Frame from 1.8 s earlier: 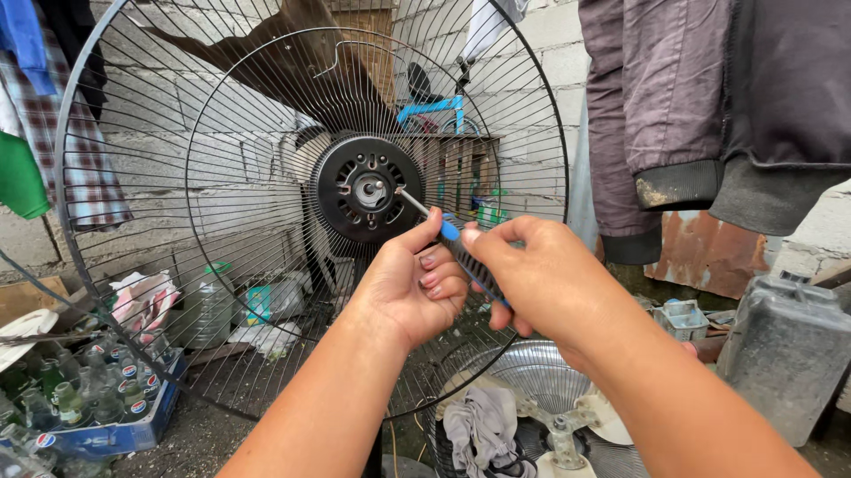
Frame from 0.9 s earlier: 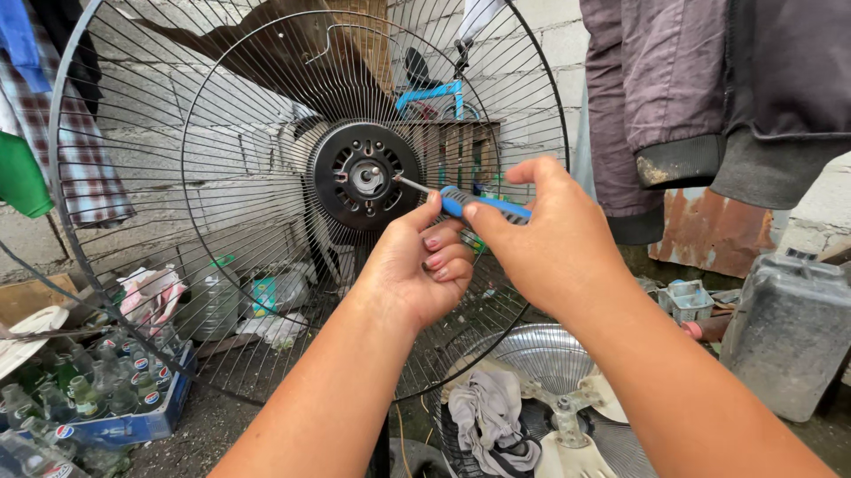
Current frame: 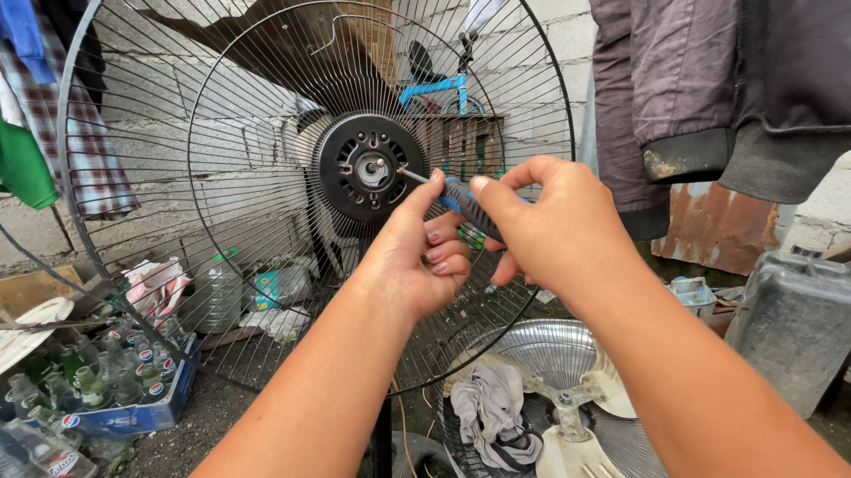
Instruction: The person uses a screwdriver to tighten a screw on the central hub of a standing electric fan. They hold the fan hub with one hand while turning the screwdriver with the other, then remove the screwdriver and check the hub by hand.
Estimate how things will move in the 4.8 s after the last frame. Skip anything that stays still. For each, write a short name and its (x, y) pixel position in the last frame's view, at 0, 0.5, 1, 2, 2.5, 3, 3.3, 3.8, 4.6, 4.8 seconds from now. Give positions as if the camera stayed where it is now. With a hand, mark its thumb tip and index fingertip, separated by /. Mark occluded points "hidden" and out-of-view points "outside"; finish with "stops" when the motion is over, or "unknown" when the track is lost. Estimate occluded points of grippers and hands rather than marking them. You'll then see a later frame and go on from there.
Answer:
blue and black screwdriver: (463, 198) (450, 193) (448, 206) (460, 184) (462, 186) (446, 199) (443, 203) (470, 194) (456, 215) (447, 206)
left hand: (435, 175)/(436, 222) (423, 159)/(417, 222) (427, 171)/(437, 209) (422, 176)/(447, 195) (424, 163)/(424, 206) (408, 154)/(411, 219) (415, 165)/(404, 226) (424, 161)/(415, 218) (426, 172)/(411, 229) (415, 180)/(408, 236)
right hand: (477, 186)/(500, 200) (461, 195)/(485, 209) (429, 241)/(475, 194) (462, 192)/(476, 216) (449, 194)/(501, 164) (417, 218)/(474, 179) (454, 169)/(478, 210) (447, 185)/(495, 204) (454, 248)/(497, 194) (469, 202)/(484, 216)

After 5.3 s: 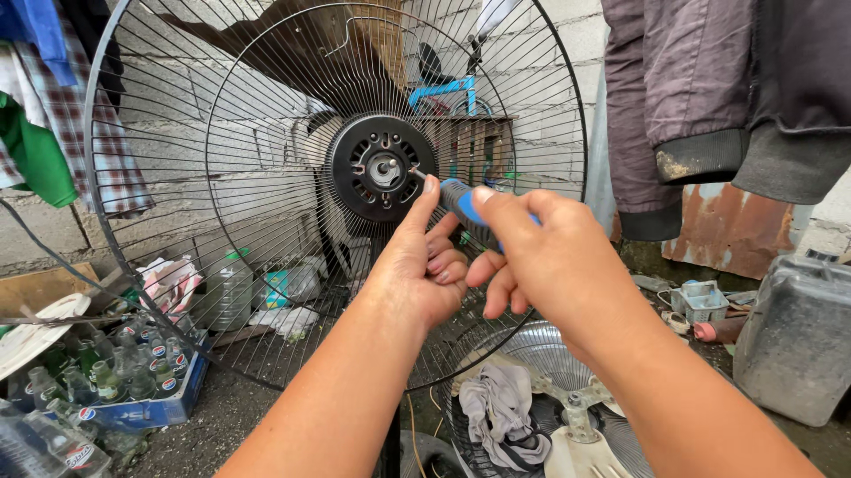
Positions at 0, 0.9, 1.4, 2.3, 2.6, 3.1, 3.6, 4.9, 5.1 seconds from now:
blue and black screwdriver: (459, 198) (433, 239) (425, 253) (393, 289) (392, 295) (387, 299) (389, 296) (384, 301) (378, 293)
left hand: (426, 176)/(458, 213) (422, 198)/(446, 217) (424, 215)/(442, 242) (398, 264)/(405, 283) (396, 267)/(404, 294) (393, 270)/(398, 299) (392, 269)/(404, 291) (391, 272)/(395, 303) (377, 259)/(395, 279)
right hand: (474, 193)/(482, 228) (449, 183)/(444, 193) (421, 170)/(432, 182) (416, 177)/(435, 184) (420, 176)/(426, 171) (412, 177)/(421, 180) (407, 180)/(423, 174) (411, 177)/(418, 179) (409, 170)/(419, 175)

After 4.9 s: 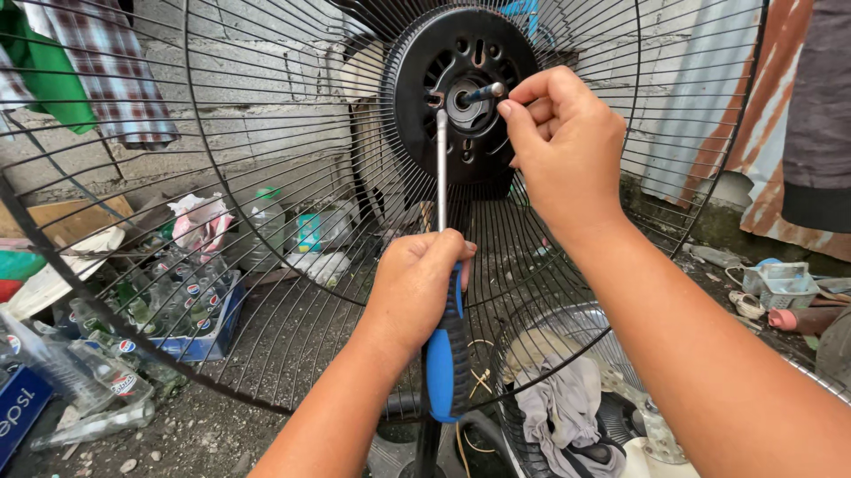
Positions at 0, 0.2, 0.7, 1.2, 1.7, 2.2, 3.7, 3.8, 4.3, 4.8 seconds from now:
blue and black screwdriver: (449, 279) (443, 268) (447, 249) (448, 224) stops
left hand: (462, 240)/(464, 283) (445, 222)/(466, 250) (434, 194)/(442, 164) (431, 170)/(442, 148) stops
right hand: (504, 104)/(514, 107) (500, 93)/(514, 101) (495, 95)/(550, 83) (498, 115)/(517, 108) (496, 110)/(529, 107) (504, 112)/(518, 112) (498, 106)/(516, 113) (495, 112)/(519, 114) (500, 113)/(519, 108) (495, 108)/(513, 112)

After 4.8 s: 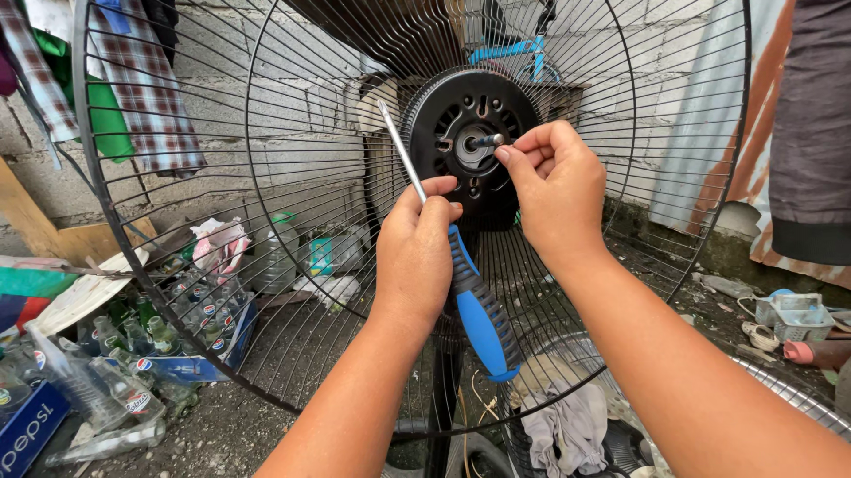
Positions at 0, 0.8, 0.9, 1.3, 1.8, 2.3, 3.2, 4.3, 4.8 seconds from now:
blue and black screwdriver: (456, 248) (455, 247) (454, 247) (455, 252) (446, 232) (441, 222) stops
left hand: (439, 200)/(453, 185) (438, 199)/(453, 185) (437, 199)/(452, 185) (435, 202)/(448, 187) (427, 158)/(446, 211) (422, 151)/(418, 189) (425, 149)/(423, 191) (427, 147)/(428, 193) (425, 149)/(429, 200)

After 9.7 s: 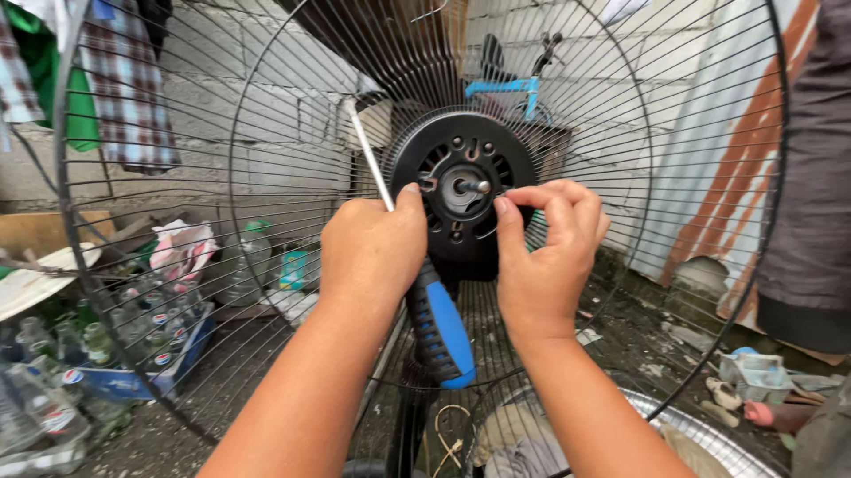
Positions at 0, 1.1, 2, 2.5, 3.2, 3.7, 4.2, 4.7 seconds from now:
right hand: (498, 204)/(511, 203) (492, 209)/(510, 202) (497, 198)/(515, 194) (491, 191)/(519, 201) (496, 202)/(510, 188) (493, 204)/(510, 197) (493, 202)/(508, 195) (494, 202)/(518, 186)

